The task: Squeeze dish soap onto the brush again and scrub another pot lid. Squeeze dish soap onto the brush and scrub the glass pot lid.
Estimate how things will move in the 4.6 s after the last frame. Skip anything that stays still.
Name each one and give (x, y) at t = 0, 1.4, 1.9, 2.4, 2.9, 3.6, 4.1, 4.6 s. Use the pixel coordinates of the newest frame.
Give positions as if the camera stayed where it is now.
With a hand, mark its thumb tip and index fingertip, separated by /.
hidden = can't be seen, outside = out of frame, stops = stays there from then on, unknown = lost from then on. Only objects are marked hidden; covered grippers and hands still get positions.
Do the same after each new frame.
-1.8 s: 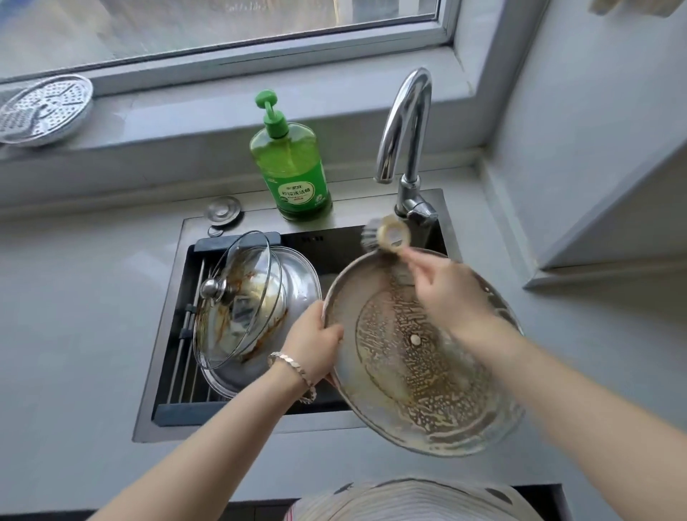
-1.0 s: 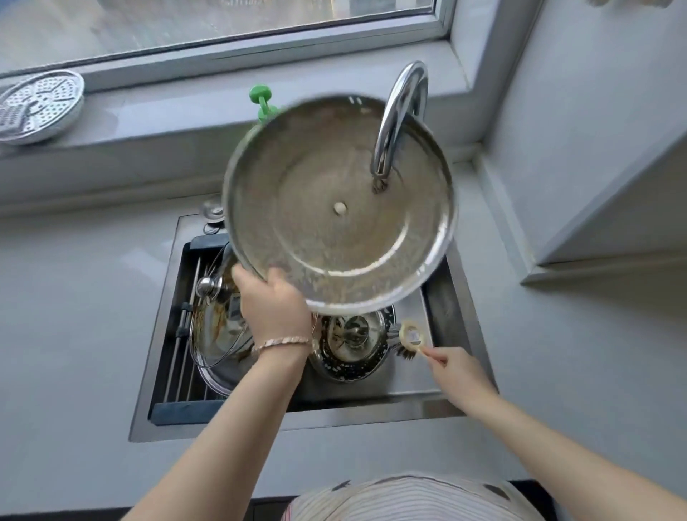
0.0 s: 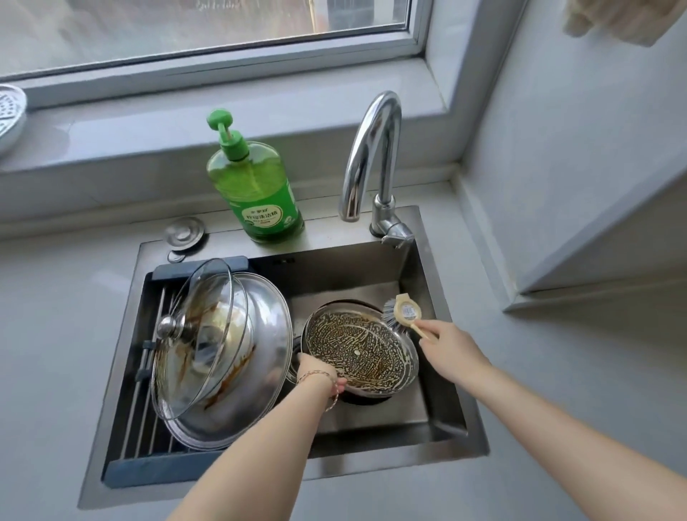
round stainless steel pot lid: (359, 350) (364, 332) stops
dish brush with beige handle: (419, 327) (275, 198) (284, 240) (324, 332) (349, 347) (337, 387) (350, 411) (321, 384)
glass pot lid with silver knob: (201, 336) (201, 336) (201, 336) (205, 332) (178, 344) (292, 338) (314, 338) (337, 349)
left hand: (332, 370)/(322, 368) (242, 103)/(252, 139) (182, 143)/(176, 132) (185, 388)/(195, 385) (173, 378)/(170, 374) (199, 339)/(229, 339) (226, 329)/(265, 339) (256, 321)/(286, 344)
right hand: (423, 337)/(412, 318) (269, 197)/(261, 198) (282, 239)/(275, 235) (328, 342)/(317, 350) (351, 354)/(336, 353) (351, 406)/(315, 380) (343, 422)/(319, 389) (314, 393)/(287, 363)

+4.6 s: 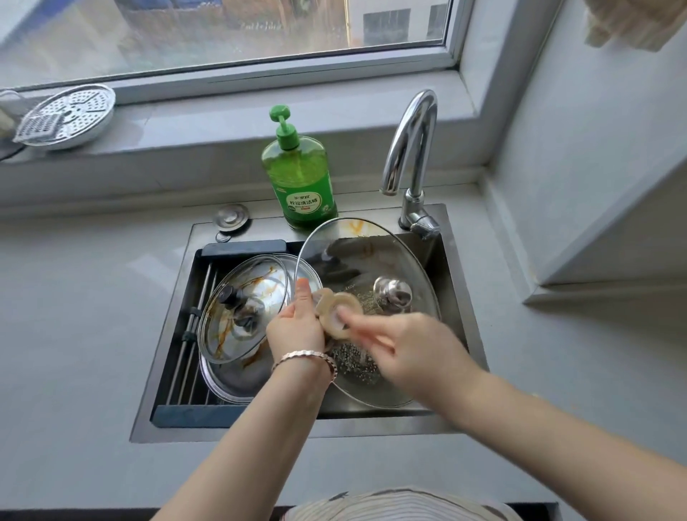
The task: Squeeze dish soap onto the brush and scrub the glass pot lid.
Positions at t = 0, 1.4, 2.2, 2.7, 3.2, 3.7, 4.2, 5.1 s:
dish brush with beige handle: (359, 324) (357, 271) (373, 299) (404, 305) (408, 322) (409, 341) (390, 282) (377, 337)
glass pot lid with silver knob: (368, 312) (364, 322) (341, 290) (321, 280) (308, 272) (326, 298) (365, 337) (351, 305)
left hand: (305, 274)/(328, 295) (317, 274)/(338, 296) (273, 257)/(303, 274) (245, 260)/(277, 275) (226, 261)/(259, 274) (244, 276)/(272, 292) (298, 257)/(307, 288) (280, 277)/(319, 286)
right hand: (353, 331)/(332, 305) (352, 275)/(333, 258) (371, 306)/(347, 280) (404, 310)/(383, 283) (403, 330)/(388, 307) (404, 351)/(386, 333) (348, 315)/(371, 293) (377, 336)/(349, 307)

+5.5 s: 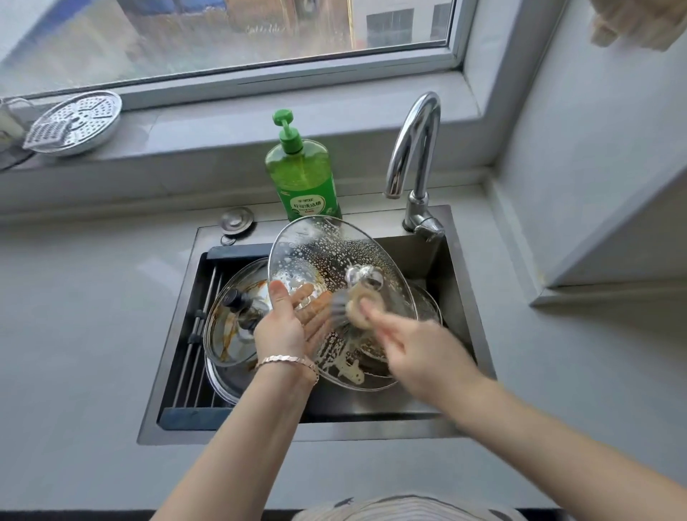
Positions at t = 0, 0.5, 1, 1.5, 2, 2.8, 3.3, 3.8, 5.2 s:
dish brush with beige handle: (378, 320) (405, 313) (391, 350) (396, 330) (410, 300) (440, 283) (407, 286) (394, 279) (396, 351)
glass pot lid with silver knob: (342, 302) (333, 297) (311, 284) (319, 289) (335, 310) (364, 345) (364, 329) (334, 300) (317, 283)
left hand: (279, 277)/(317, 286) (253, 277)/(298, 284) (231, 278)/(276, 282) (235, 281)/(281, 287) (248, 286)/(292, 301) (285, 293)/(316, 321) (304, 261)/(322, 278) (249, 280)/(295, 298) (236, 268)/(273, 287)
right hand: (377, 324)/(352, 294) (402, 317)/(380, 290) (390, 355)/(365, 331) (395, 338)/(371, 315) (412, 305)/(393, 281) (429, 291)/(428, 265) (367, 303)/(393, 301) (391, 286)/(386, 244) (392, 360)/(363, 339)

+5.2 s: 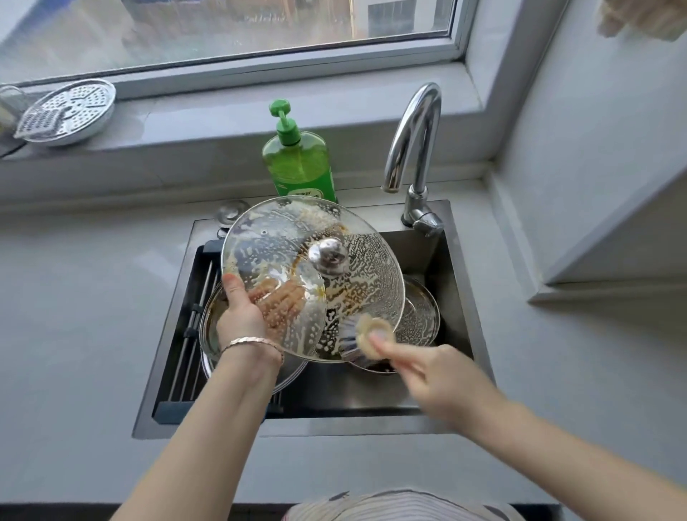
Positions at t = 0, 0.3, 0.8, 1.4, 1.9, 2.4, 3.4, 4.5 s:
dish brush with beige handle: (393, 348) (399, 327) (401, 336) (457, 314) (424, 240) (427, 259) (418, 264) (431, 288)
glass pot lid with silver knob: (313, 278) (308, 265) (312, 275) (381, 301) (405, 314) (377, 331) (402, 353) (382, 333)
left hand: (231, 263)/(269, 282) (226, 260)/(270, 275) (235, 269)/(279, 285) (348, 285)/(358, 293) (372, 316)/(364, 270) (333, 331)/(335, 283) (344, 369)/(353, 281) (327, 367)/(330, 273)
right hand: (389, 356)/(359, 335) (398, 335)/(369, 310) (403, 338)/(377, 312) (450, 308)/(457, 322) (408, 266)/(444, 259) (403, 263)/(414, 237) (413, 269)/(398, 251) (432, 297)/(415, 276)

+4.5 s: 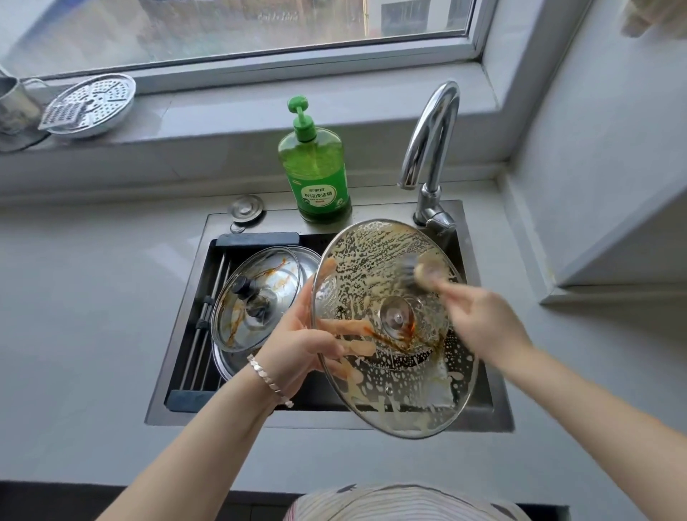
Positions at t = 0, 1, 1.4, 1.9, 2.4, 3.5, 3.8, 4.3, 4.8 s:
dish brush with beige handle: (443, 286) (423, 319) (448, 305) (448, 336) (474, 296) (372, 288) (373, 278) (392, 266) (444, 266)
glass pot lid with silver knob: (395, 328) (371, 308) (367, 305) (362, 283) (382, 350) (396, 328) (394, 325) (389, 334) (382, 335)
left hand: (340, 359)/(345, 267) (328, 351)/(321, 261) (333, 348)/(312, 269) (352, 345)/(309, 290) (318, 325)/(339, 283) (354, 353)/(353, 289) (353, 351)/(352, 284) (352, 364)/(352, 294) (339, 367)/(341, 286)
right hand: (444, 294)/(427, 274) (423, 330)/(403, 312) (445, 311)/(432, 291) (418, 291)/(418, 297) (429, 287)/(429, 281) (375, 303)/(351, 277) (374, 291)/(356, 262) (388, 274)/(371, 247) (440, 269)/(422, 249)

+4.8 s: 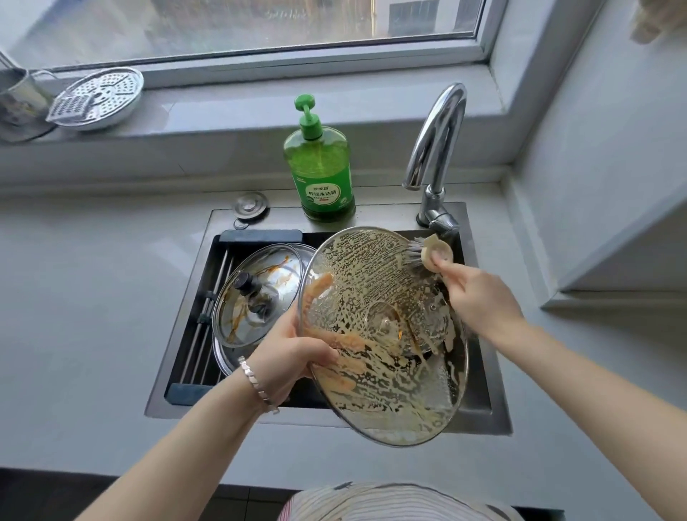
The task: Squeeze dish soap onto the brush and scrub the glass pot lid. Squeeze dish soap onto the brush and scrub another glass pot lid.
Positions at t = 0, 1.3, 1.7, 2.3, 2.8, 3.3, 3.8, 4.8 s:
dish brush with beige handle: (447, 267) (420, 342) (446, 315) (446, 353) (466, 326) (462, 331) (517, 327) (434, 330)
glass pot lid with silver knob: (383, 334) (356, 302) (354, 305) (350, 302) (356, 312) (358, 321) (420, 305) (395, 309)
left hand: (339, 364)/(343, 285) (324, 348)/(318, 265) (315, 343)/(310, 267) (308, 334)/(301, 264) (308, 342)/(303, 267) (319, 336)/(314, 273) (369, 323)/(370, 305) (346, 312)/(355, 303)
right hand: (442, 270)/(425, 250) (423, 349)/(393, 322) (446, 320)/(418, 297) (445, 352)/(411, 339) (468, 325)/(437, 312) (462, 332)/(445, 307) (482, 324)/(481, 325) (429, 336)/(428, 338)

